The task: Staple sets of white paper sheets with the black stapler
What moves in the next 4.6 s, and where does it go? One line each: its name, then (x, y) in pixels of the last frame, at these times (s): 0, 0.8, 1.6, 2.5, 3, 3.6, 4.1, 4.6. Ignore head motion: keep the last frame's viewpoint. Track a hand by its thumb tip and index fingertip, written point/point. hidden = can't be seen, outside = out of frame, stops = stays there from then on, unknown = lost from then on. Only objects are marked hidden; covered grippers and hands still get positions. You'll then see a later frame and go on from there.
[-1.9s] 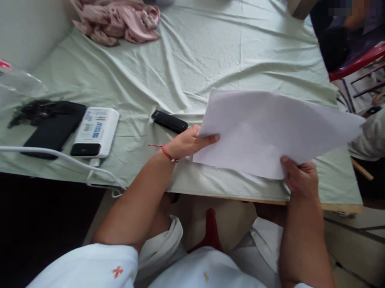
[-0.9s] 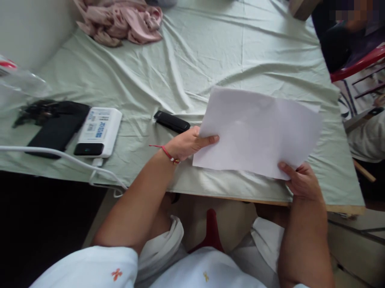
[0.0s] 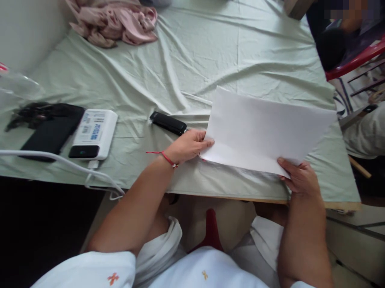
stack of white paper sheets: (262, 133) (243, 132) (248, 129) (250, 128) (268, 123) (262, 134) (266, 132) (274, 125)
black stapler: (168, 123) (170, 124) (179, 128) (179, 128) (169, 119) stops
left hand: (226, 142)/(213, 149) (188, 118)/(188, 115) (185, 129)/(187, 121) (188, 132)/(191, 122) (197, 105)/(192, 107) (234, 133)/(218, 136) (232, 130)/(212, 141) (224, 134)/(212, 141)
right hand: (275, 158)/(284, 164) (258, 154)/(265, 161) (259, 152)/(266, 157) (260, 150)/(266, 156) (277, 154)/(285, 157) (285, 154)/(293, 155) (292, 153)/(298, 153) (294, 151)/(301, 152)

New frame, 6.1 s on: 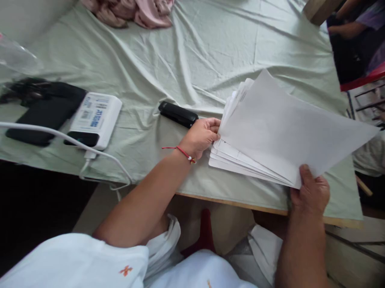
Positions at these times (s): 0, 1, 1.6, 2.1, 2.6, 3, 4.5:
stack of white paper sheets: (283, 132) (286, 134) (266, 144) (262, 147) (265, 147) (283, 127) (274, 147)
left hand: (220, 141)/(229, 127) (217, 145)/(228, 121) (216, 149)/(228, 125) (219, 142)/(228, 127) (233, 141)/(237, 132) (237, 140)/(239, 130) (237, 144)/(226, 150)
right hand: (299, 162)/(305, 163) (299, 171)/(306, 171) (300, 167)/(298, 168) (295, 169)/(297, 172) (300, 167)/(303, 170) (296, 171)/(301, 165) (301, 164)/(300, 166)

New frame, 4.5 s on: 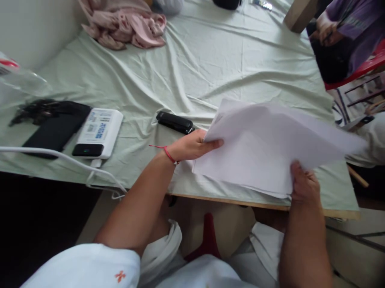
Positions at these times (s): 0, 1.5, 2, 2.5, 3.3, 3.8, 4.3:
stack of white paper sheets: (265, 146) (268, 133) (271, 130) (279, 155) (273, 134) (271, 155) (251, 128)
left hand: (228, 145)/(220, 152) (228, 124)/(221, 144) (230, 143)/(224, 145) (230, 153)/(221, 150) (230, 135)/(228, 141) (224, 148)/(220, 139) (221, 140)/(216, 135)
right hand: (292, 160)/(293, 163) (289, 163)/(299, 159) (291, 164)/(299, 163) (282, 167)/(297, 163) (286, 166)/(296, 162) (275, 171)/(281, 167) (276, 161)/(277, 161)

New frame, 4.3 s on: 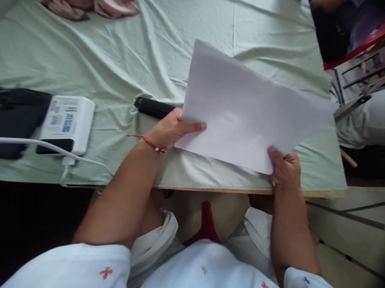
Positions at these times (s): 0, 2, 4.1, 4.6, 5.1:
stack of white paper sheets: (244, 112) (225, 119) (256, 160) (260, 109) (259, 112)
left hand: (210, 127)/(205, 122) (211, 119)/(203, 121) (214, 144)/(216, 141) (211, 112)/(209, 126) (204, 103)/(210, 123)

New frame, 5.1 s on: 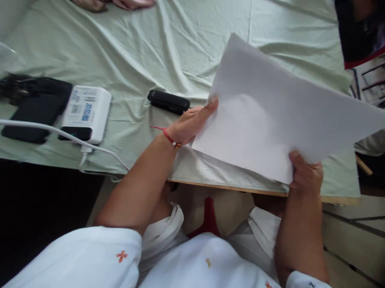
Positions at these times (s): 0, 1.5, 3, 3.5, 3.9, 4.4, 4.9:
stack of white paper sheets: (274, 110) (272, 119) (261, 121) (263, 116) (275, 115) (269, 120) (280, 121)
black stapler: (169, 102) (173, 103) (184, 116) (180, 114) (174, 106) stops
left hand: (217, 98)/(221, 119) (184, 93)/(181, 98) (196, 123)/(198, 117) (194, 121)/(196, 112) (192, 102)/(184, 89) (227, 120)/(211, 126) (233, 119)/(211, 129)
right hand: (289, 149)/(297, 145) (283, 145)/(289, 158) (269, 146)/(277, 156) (272, 144)/(274, 148) (284, 147)/(289, 150) (286, 147)/(290, 148) (300, 145)/(301, 145)

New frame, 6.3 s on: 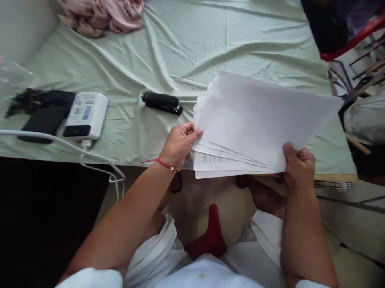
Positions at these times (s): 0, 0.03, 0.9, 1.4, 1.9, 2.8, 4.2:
stack of white paper sheets: (260, 126) (260, 126) (246, 101) (234, 108) (238, 107) (246, 100) (255, 87)
left hand: (214, 130)/(205, 131) (214, 130)/(204, 130) (198, 120)/(200, 108) (198, 104)/(193, 110) (198, 105)/(195, 118) (206, 103)/(199, 108) (207, 114)/(202, 107)

